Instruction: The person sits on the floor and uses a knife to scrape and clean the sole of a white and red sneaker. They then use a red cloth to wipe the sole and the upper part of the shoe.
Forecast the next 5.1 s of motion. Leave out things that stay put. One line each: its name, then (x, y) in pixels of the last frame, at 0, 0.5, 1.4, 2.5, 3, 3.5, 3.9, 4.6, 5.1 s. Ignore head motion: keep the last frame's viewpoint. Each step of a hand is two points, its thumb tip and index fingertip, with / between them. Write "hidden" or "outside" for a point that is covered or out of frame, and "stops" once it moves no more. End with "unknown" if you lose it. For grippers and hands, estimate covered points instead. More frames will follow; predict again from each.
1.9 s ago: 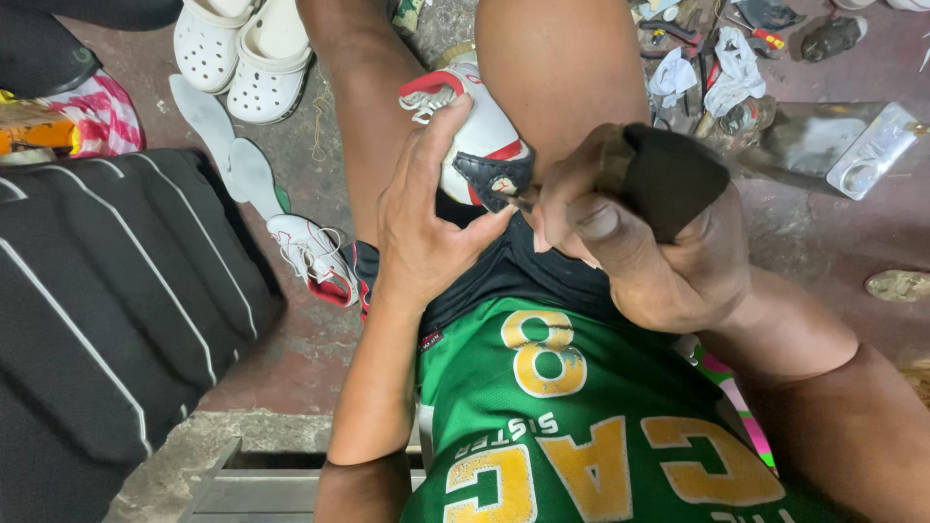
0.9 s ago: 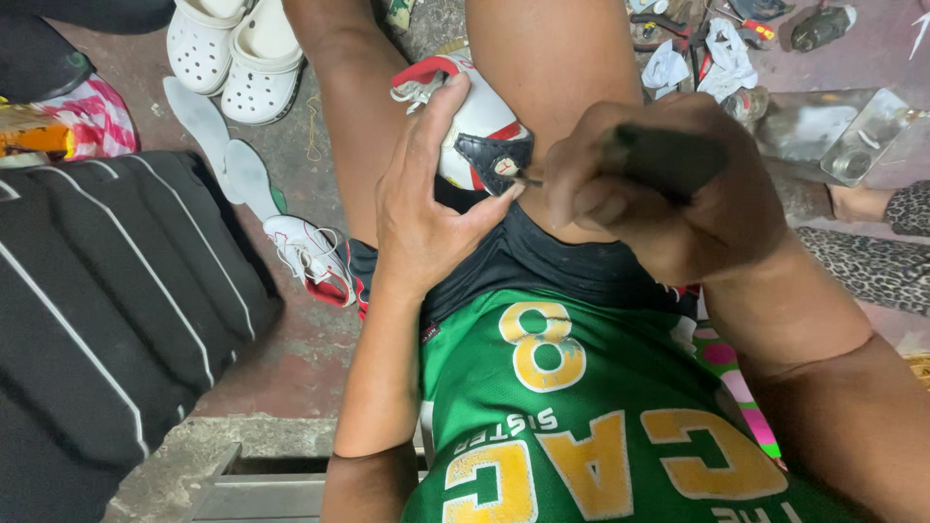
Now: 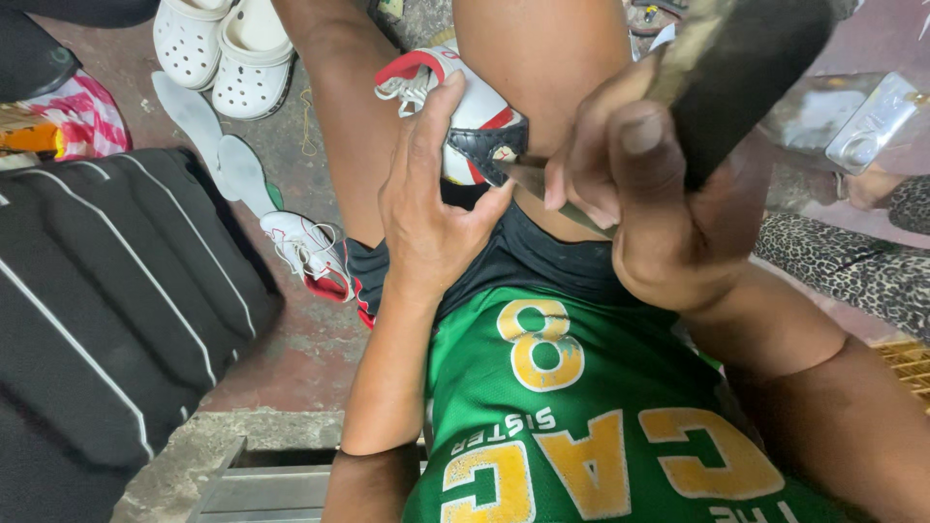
white and red sneaker with black sole: (465, 119) (478, 115) (440, 50) (496, 103) (486, 102) (490, 109) (514, 114) (506, 107) (503, 105)
curved-blade knife with black handle: (683, 123) (702, 141) hidden hidden outside outside outside outside (850, 94)
tan ridged rubber sole: hidden hidden outside (510, 2) outside outside outside outside hidden
white and lime green foam sole piece: hidden hidden (507, 23) (507, 23) (547, 18) outside stops
left hand: (507, 176)/(447, 83) (512, 171)/(446, 82) (443, 82)/(406, 26) (518, 153)/(532, 94) (522, 158)/(532, 99) (524, 162)/(536, 102) (525, 165)/(543, 106) (510, 157)/(532, 99) (515, 159)/(536, 105)
right hand: (635, 121)/(597, 177) (645, 135)/(608, 164) outside outside outside outside outside outside (924, 3)/(897, 4)

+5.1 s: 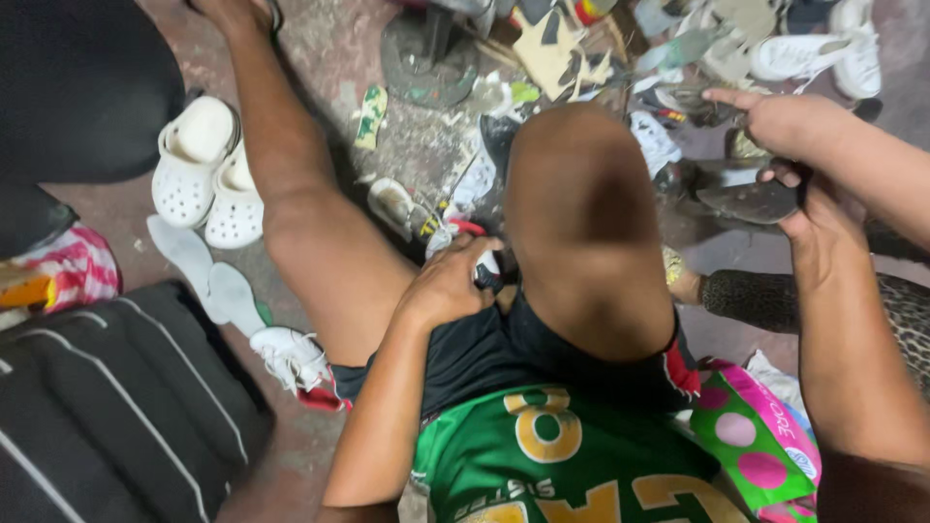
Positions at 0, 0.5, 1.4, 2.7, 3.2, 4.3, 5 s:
white and red sneaker with black sole: (468, 250) hidden hidden hidden hidden (490, 280) (490, 280)
curved-blade knife with black handle: (763, 196) (686, 237) (594, 234) outside outside outside (537, 288)
white and lime green foam sole piece: (509, 96) (509, 96) (509, 96) (509, 96) (509, 96) (552, 191) (435, 226)
left hand: (488, 294)/(497, 245) (478, 291)/(487, 247) (464, 284)/(464, 260) (449, 218)/(447, 215) outside (571, 258)/(539, 152) (447, 285)/(433, 229)
right hand: (797, 126)/(777, 127) (669, 212)/(662, 213) (580, 242)/(581, 240) outside outside (862, 426)/(905, 380) (513, 254)/(494, 238)

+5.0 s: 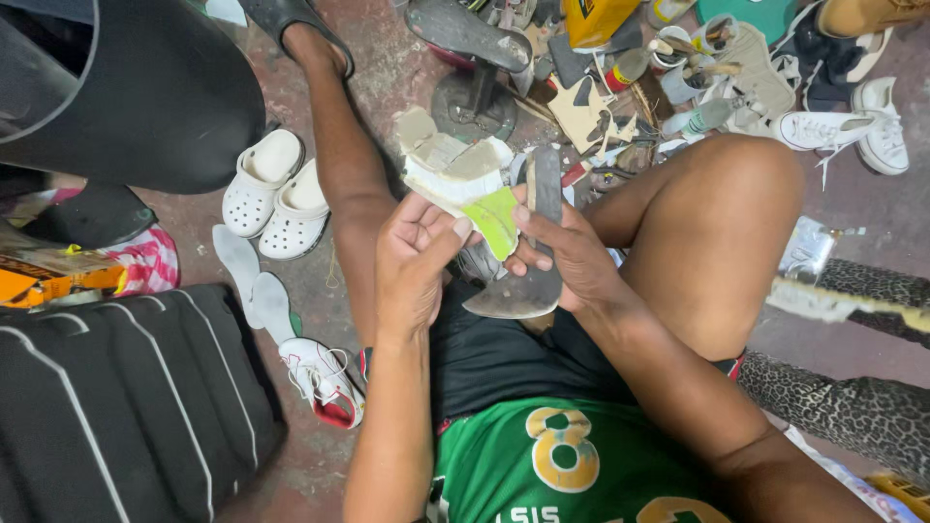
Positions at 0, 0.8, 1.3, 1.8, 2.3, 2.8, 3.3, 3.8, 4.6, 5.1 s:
curved-blade knife with black handle: (538, 247) (556, 237) (552, 251) (563, 214) (548, 224) (551, 217) (548, 219) (547, 221) (549, 228) (555, 217)
white and lime green foam sole piece: (462, 177) (465, 159) (442, 208) (474, 165) (464, 176) (465, 172) (459, 173) (472, 178) (477, 183) (492, 158)
left hand: (464, 222)/(461, 179) (478, 205)/(477, 169) (477, 216)/(475, 180) (479, 208)/(475, 181) (474, 210)/(471, 179) (472, 213)/(472, 180) (469, 214)/(467, 184) (476, 211)/(474, 191) (477, 203)/(473, 190) (491, 221)/(472, 182)
right hand: (521, 212)/(508, 202) (507, 228)/(519, 202) (513, 229)/(523, 210) (515, 216)/(522, 192) (498, 221)/(509, 196) (501, 217)/(509, 194) (499, 221)/(504, 200) (520, 209)/(512, 201) (530, 192)/(525, 190) (504, 223)/(514, 196)

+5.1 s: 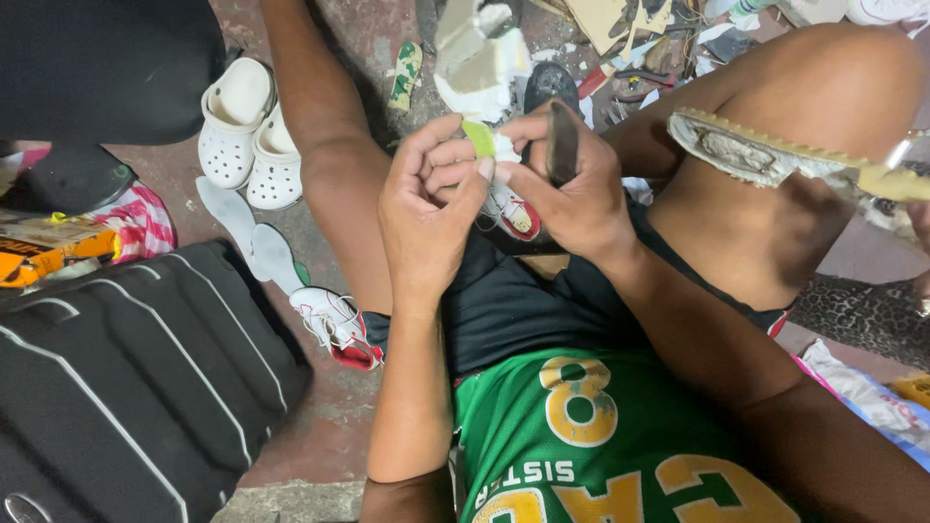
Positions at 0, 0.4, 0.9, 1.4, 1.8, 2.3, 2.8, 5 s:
white and red sneaker with black sole: (513, 208) (513, 208) (513, 208) (513, 208) (513, 208) (513, 208) (513, 208) (343, 234)
curved-blade knife with black handle: (559, 153) (541, 175) (568, 153) (639, 138) (647, 168) (648, 149) (805, 55) hidden
white and lime green foam sole piece: (480, 80) (466, 100) (471, 86) outside outside outside hidden hidden
left hand: (483, 166)/(455, 120) (485, 178)/(466, 132) (470, 169)/(457, 126) (407, 134)/(429, 149) (433, 126)/(441, 134) (443, 135)/(445, 134) (441, 147)/(454, 147) (300, 282)/(341, 212)
right hand: (499, 167)/(507, 133) (501, 179)/(499, 154) (510, 153)/(512, 124) (662, 68)/(645, 28) (873, 51)/(791, 28) outside outside unknown

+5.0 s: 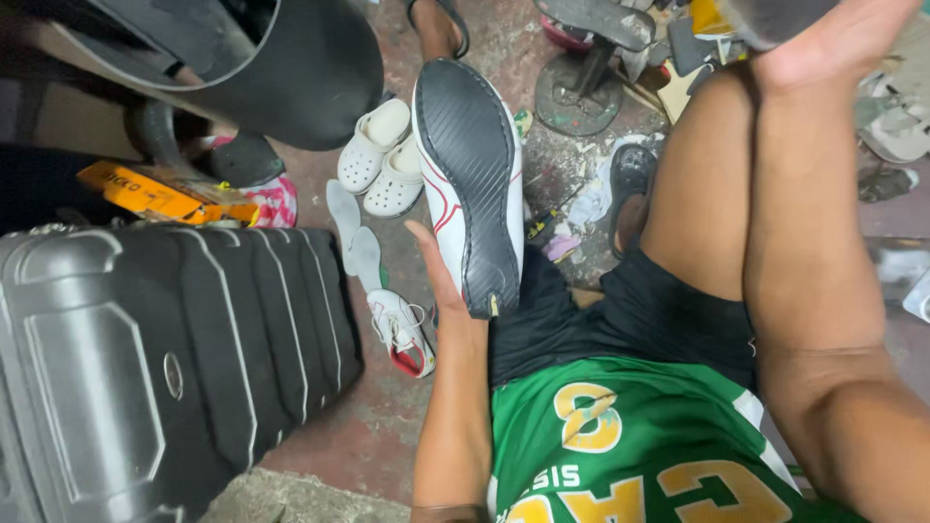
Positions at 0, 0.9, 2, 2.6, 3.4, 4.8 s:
white and red sneaker with black sole: (469, 182) (560, 212) (601, 54) (575, 61) (557, 66) (549, 70)
curved-blade knife with black handle: hidden outside (919, 165) (849, 187) (767, 197) (754, 193)
left hand: (416, 224)/(459, 184) (503, 264)/(519, 176) (534, 88)/(596, 30) (547, 110)/(586, 82) (541, 122)/(580, 82) (537, 125)/(573, 86)

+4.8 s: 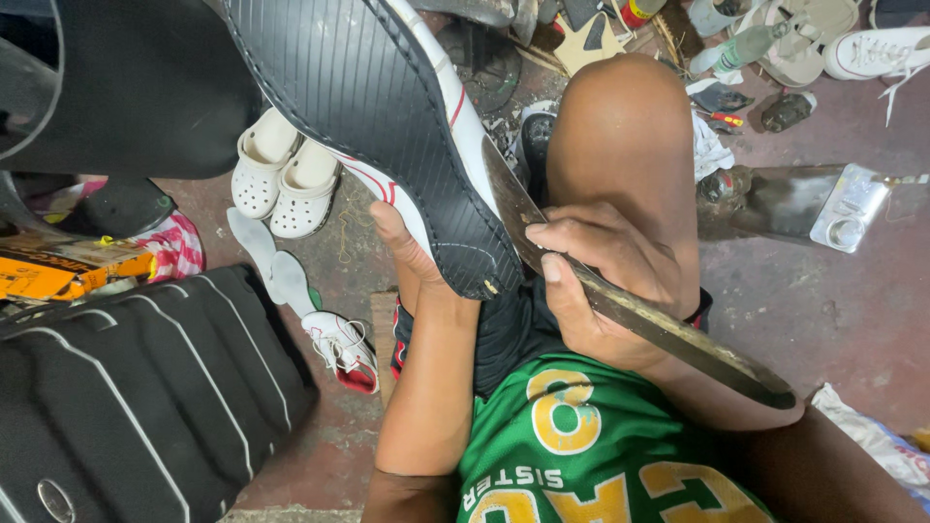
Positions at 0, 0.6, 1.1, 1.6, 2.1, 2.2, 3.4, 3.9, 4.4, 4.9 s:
white and red sneaker with black sole: (389, 131) (384, 133) (377, 135) (453, 122) (475, 122) (484, 113) (430, 120) (488, 114) (489, 104) (492, 123)
curved-blade knife with black handle: (610, 295) (605, 276) (618, 268) (652, 277) (682, 257) (697, 246) (699, 195) (730, 236) (728, 220) (734, 277)
left hand: (378, 217)/(425, 139) (369, 217)/(416, 135) (367, 219)/(413, 136) (447, 169)/(422, 112) (468, 147)/(460, 104) (476, 154)/(459, 103) (392, 188)/(419, 121) (493, 149)/(479, 104) (488, 175)/(470, 125) (483, 204)/(465, 142)
right hand: (542, 252)/(546, 228) (542, 249)/(547, 218) (562, 241)/(567, 208) (594, 243)/(605, 210) (628, 221)/(637, 192) (640, 215)/(647, 189) (677, 200)/(671, 152) (663, 210)/(689, 177) (673, 194)/(677, 164) (645, 269)/(628, 252)

